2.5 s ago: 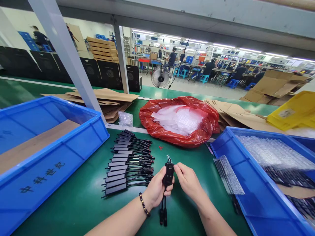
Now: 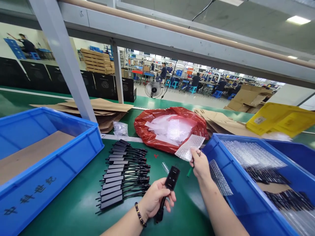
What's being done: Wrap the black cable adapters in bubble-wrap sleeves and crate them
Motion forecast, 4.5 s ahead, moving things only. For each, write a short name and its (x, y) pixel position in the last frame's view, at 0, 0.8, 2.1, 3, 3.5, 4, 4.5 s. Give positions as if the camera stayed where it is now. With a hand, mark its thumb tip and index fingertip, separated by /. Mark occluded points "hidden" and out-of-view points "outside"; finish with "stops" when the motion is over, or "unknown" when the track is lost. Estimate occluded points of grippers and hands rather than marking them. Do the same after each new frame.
black cable adapter: (172, 180) (177, 184) (173, 181) (196, 185) (216, 185) (217, 189) (217, 189)
bubble-wrap sleeve: (190, 147) (189, 159) (175, 176) (194, 178) (214, 176) (216, 184) (216, 184)
black cable adapter: (113, 202) (113, 202) (113, 202) (113, 202) (113, 202) (115, 209) (151, 178)
small green-handled tool: (191, 169) hidden (183, 183) (222, 190) (240, 193) (206, 196) (164, 199)
left hand: (173, 190)/(172, 187) (175, 195)/(178, 187) (175, 188)/(176, 180) (176, 190)/(174, 183) (140, 208)/(139, 208) (103, 216)/(106, 215) (152, 167)/(147, 162)
right hand: (191, 147)/(193, 154) (189, 160)/(185, 164) (173, 184)/(176, 191) (196, 174)/(195, 178) (216, 171)/(215, 172) (162, 182)/(161, 185) (153, 200)/(158, 211)

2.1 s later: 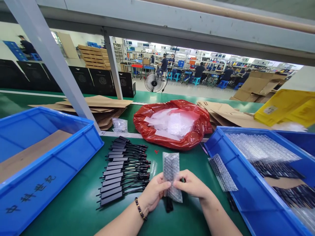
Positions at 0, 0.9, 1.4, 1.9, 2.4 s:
black cable adapter: (170, 180) (197, 182) (219, 181) (220, 188) (220, 188)
bubble-wrap sleeve: (172, 175) (195, 175) (217, 171) (219, 183) (219, 183)
black cable adapter: (112, 198) (112, 198) (112, 198) (114, 206) (150, 176)
small green-handled tool: (183, 180) (226, 186) (246, 189) (208, 192) (163, 196)
left hand: (174, 186)/(175, 177) (176, 187)/(174, 180) (136, 208)/(136, 207) (101, 214)/(104, 213) (148, 165)/(144, 159)
right hand: (172, 182)/(176, 188) (197, 170)/(197, 174) (219, 166)/(218, 167) (161, 179)/(160, 182) (152, 198)/(157, 208)

